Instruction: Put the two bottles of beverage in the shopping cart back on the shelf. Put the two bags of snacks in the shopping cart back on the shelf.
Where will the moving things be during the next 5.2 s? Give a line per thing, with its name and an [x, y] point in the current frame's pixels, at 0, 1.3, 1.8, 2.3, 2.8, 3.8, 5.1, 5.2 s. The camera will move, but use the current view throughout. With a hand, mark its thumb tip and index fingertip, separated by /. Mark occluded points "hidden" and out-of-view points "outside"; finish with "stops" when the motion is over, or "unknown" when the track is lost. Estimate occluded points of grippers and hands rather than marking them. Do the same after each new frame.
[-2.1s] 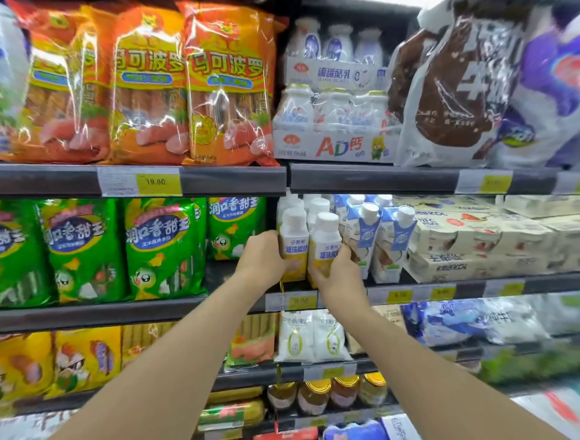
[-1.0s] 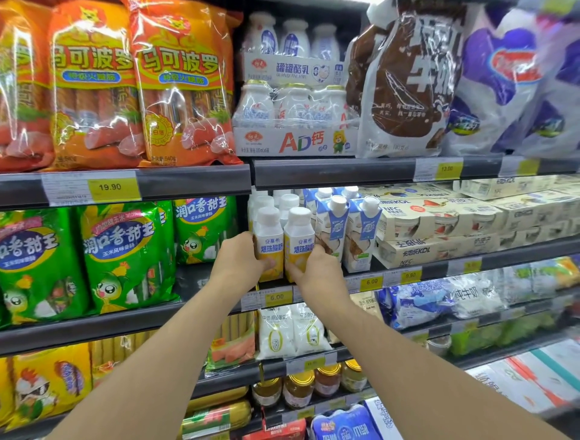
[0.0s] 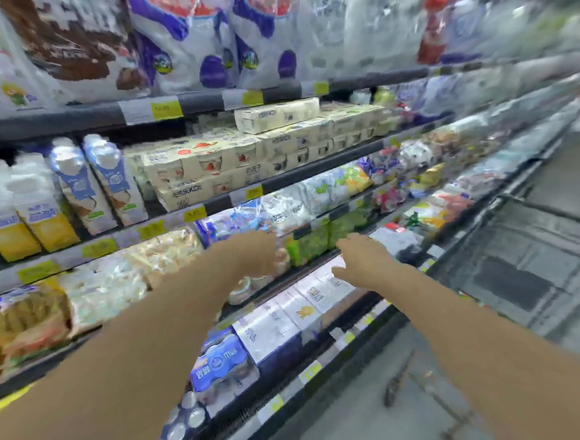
green corn sausage bag: hidden [469, 308] [469, 308] [469, 310] [473, 313] [487, 185] [128, 287] [47, 316]
green corn sausage bag: hidden [494, 321] [494, 321] [491, 325] [495, 323] [542, 203] [240, 242] [193, 256]
left hand: [276, 264]/[267, 254] [501, 269]/[493, 264] [481, 307]/[467, 301] [471, 317]/[456, 303] [480, 322]/[466, 314] [492, 191]/[480, 188] [149, 284]/[138, 286] [73, 309]/[63, 309]
right hand: [331, 266]/[344, 257] [550, 284]/[553, 284] [501, 321]/[506, 324] [485, 322]/[492, 334] [487, 323]/[491, 328] [531, 211]/[542, 208] [247, 260]/[245, 241] [195, 277]/[198, 255]

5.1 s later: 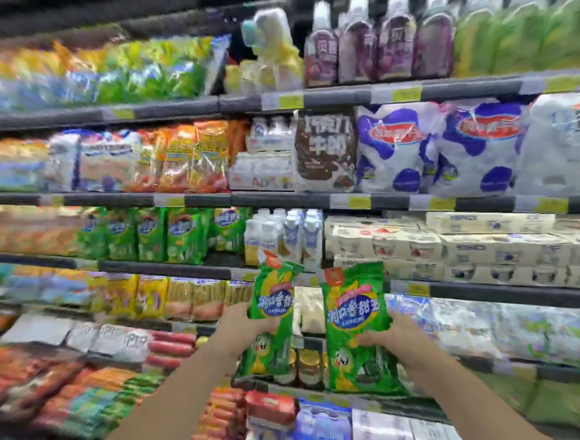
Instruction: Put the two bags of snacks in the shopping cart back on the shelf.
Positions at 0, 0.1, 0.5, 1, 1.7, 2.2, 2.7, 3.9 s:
green corn sausage bag: [271, 315] [233, 307] [194, 271] [208, 248] [219, 236] [221, 233] hidden hidden
green corn sausage bag: [359, 328] [319, 318] [257, 297] [252, 265] [236, 265] [229, 264] [220, 247] [215, 237]
left hand: [282, 320]/[276, 317] [243, 311]/[240, 307] [204, 272]/[198, 274] [217, 240]/[200, 246] [220, 235]/[219, 230] [213, 252]/[210, 218] [188, 238]/[196, 229] [211, 256]/[210, 246]
right hand: [358, 348]/[363, 330] [311, 335]/[323, 320] [251, 308]/[260, 292] [246, 274]/[253, 265] [226, 274]/[244, 263] [217, 272]/[238, 263] [209, 253]/[230, 244] [223, 251]/[232, 253]

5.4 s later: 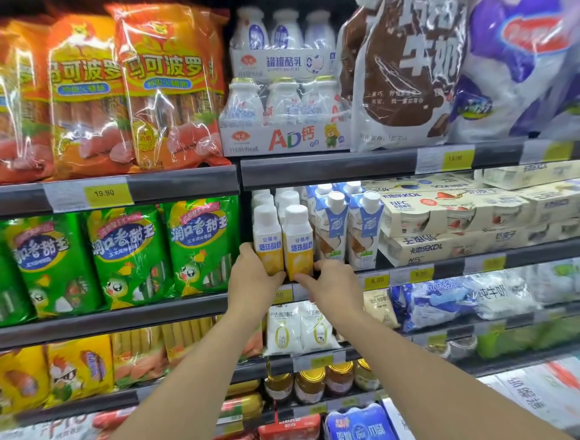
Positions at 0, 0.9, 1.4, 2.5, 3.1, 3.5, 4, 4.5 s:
left hand: [285, 271]/[262, 252] [285, 270]/[261, 253] [282, 272]/[244, 249] [354, 262]/[332, 263] [347, 259]/[322, 263] [346, 256]/[322, 261] [346, 256]/[325, 264] [348, 258]/[328, 268]
right hand: [293, 272]/[308, 281] [298, 271]/[306, 281] [326, 274]/[335, 268] [362, 262]/[370, 267] [358, 261]/[368, 270] stops

